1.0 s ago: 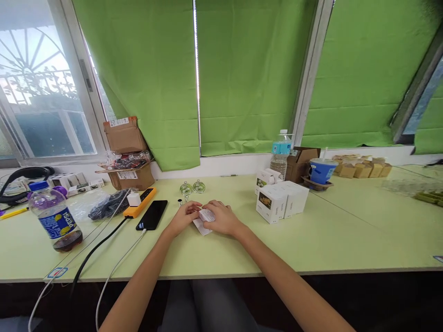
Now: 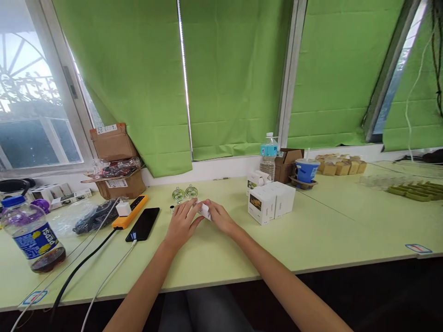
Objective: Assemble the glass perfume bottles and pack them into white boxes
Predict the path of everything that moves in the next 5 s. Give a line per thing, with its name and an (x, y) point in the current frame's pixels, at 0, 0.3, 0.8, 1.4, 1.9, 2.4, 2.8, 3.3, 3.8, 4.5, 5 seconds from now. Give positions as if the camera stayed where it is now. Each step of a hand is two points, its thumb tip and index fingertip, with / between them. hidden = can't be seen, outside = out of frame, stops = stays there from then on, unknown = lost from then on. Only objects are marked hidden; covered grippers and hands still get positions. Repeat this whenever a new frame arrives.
white perfume box: (206, 211) (206, 212) (204, 216) (203, 216) (203, 212) (205, 216) (206, 221) stops
left hand: (200, 218)/(202, 205) (197, 217)/(203, 205) (195, 221)/(204, 209) (197, 222)/(200, 211) (199, 217)/(201, 207) (199, 220)/(205, 211) (200, 226)/(203, 224) (204, 232)/(204, 229) (203, 227)/(203, 221) (203, 227)/(205, 224) (202, 226)/(203, 226)
right hand: (207, 202)/(199, 211) (200, 218)/(197, 207) (196, 232)/(196, 206) (202, 215)/(196, 207) (204, 209)/(198, 205) (202, 214)/(197, 207) (199, 229)/(198, 216) (202, 216)/(202, 215) (203, 220)/(202, 214) (206, 212)/(205, 213) (205, 209)/(206, 212)

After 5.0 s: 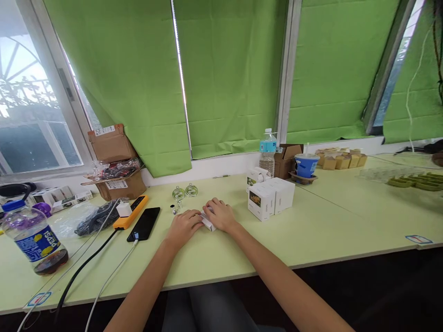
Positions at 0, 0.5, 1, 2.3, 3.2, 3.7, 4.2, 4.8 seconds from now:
white perfume box: (208, 221) (208, 224) (203, 226) (237, 238) (250, 205) stops
left hand: (203, 224)/(204, 223) (204, 227)/(203, 221) (204, 229)/(200, 223) (195, 216)/(195, 221) (195, 218)/(195, 221) (195, 219)/(196, 222) (192, 218)/(195, 221) (173, 210)/(175, 204)
right hand: (205, 207)/(206, 210) (204, 211)/(205, 213) (200, 215)/(200, 217) (232, 249)/(230, 233) (253, 205)/(258, 193) (250, 201)/(257, 191) (251, 173)/(259, 170) (249, 179)/(250, 177)

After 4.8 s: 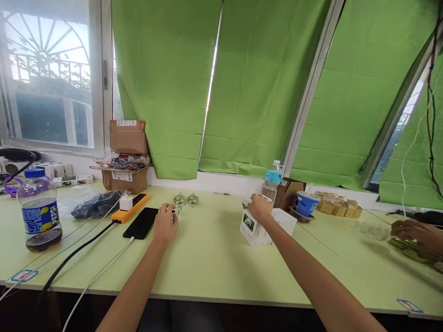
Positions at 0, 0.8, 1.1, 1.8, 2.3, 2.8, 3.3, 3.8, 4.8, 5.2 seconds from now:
white perfume box: (251, 205) (236, 205) (242, 212) (218, 220) (224, 223) stops
round glass perfume bottle: (192, 200) (192, 200) (192, 200) (192, 200) (192, 200) (192, 199) (193, 206) (187, 217) stops
left hand: (174, 215)/(176, 210) (172, 217)/(175, 210) (172, 218)/(175, 212) (173, 217)/(176, 211) (176, 219)/(173, 212) (175, 222)/(177, 219) (173, 219)/(171, 217) (171, 219)/(171, 220) (170, 219)/(173, 220) (180, 210)/(180, 210)
right hand: (253, 204)/(253, 202) (238, 209)/(232, 204) (247, 206)/(240, 202) (201, 230)/(199, 226) (194, 222)/(194, 224) (193, 204)/(197, 196) (198, 211)/(198, 207) (192, 221)/(192, 214) (186, 225)/(188, 220) (184, 226)/(186, 222)

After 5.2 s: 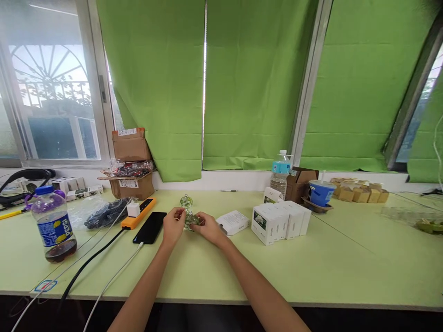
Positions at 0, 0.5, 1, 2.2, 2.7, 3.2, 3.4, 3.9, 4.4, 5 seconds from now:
white perfume box: (233, 222) (233, 222) (233, 222) (233, 222) (233, 222) (230, 221) (231, 222) (226, 221) (213, 222) (218, 219)
round glass perfume bottle: (193, 220) (194, 223) (193, 222) (189, 221) (189, 221) (193, 227) (194, 227) (197, 229) (195, 217) (197, 224)
small silver bottle cap: (181, 214) (183, 215) (183, 216) hidden hidden hidden hidden hidden (127, 275) (127, 275)
left hand: (185, 212)/(186, 212) (191, 212)/(191, 210) (190, 214)/(191, 212) (195, 220)/(191, 214) (195, 220)/(190, 211) (198, 230)/(195, 215) (200, 230)/(199, 219) (209, 242)/(203, 225) (207, 221)/(196, 207) (210, 231)/(200, 214)
right hand: (192, 228)/(193, 223) (190, 230)/(193, 226) (189, 229)/(191, 224) (192, 229)/(191, 226) (195, 226)/(194, 218) (220, 224)/(222, 215) (221, 228)/(225, 216) (223, 229)/(221, 218) (209, 221)/(205, 227) (212, 232)/(205, 223)

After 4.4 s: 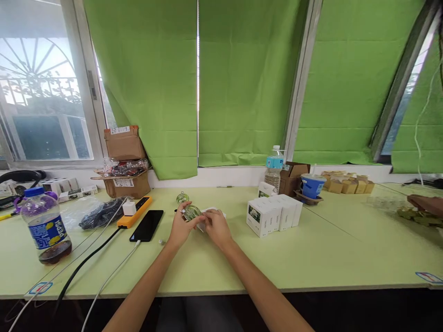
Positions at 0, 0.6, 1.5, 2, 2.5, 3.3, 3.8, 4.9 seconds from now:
round glass perfume bottle: (191, 213) (194, 220) (197, 225) stops
small silver bottle cap: (162, 243) (162, 243) (162, 243) hidden hidden (164, 238) (189, 218) (188, 217)
left hand: (203, 217)/(192, 204) (206, 226)/(196, 210) (201, 224)/(194, 214) (172, 226)/(170, 223) (129, 269)/(127, 265) (166, 241)/(168, 246) (193, 218)/(193, 215) (193, 219)/(192, 217)
right hand: (205, 217)/(201, 223) (209, 227)/(202, 219) (196, 236)/(191, 213) (195, 233)/(193, 226) (194, 234)/(191, 225) (193, 234)/(192, 227) stops

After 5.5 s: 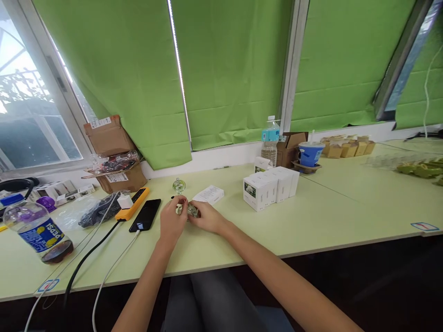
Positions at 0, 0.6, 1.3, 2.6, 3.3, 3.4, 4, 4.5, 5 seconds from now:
small silver bottle cap: (179, 208) (180, 205) (179, 206) (171, 202) (170, 204) (171, 204) hidden hidden hidden
left hand: (187, 204)/(188, 202) (186, 202)/(188, 199) (186, 203)/(187, 200) (177, 202)/(174, 196) (174, 205)/(173, 202) (173, 207)/(173, 204) (177, 198)/(178, 193) (182, 194)/(173, 185) (188, 199)/(189, 201)

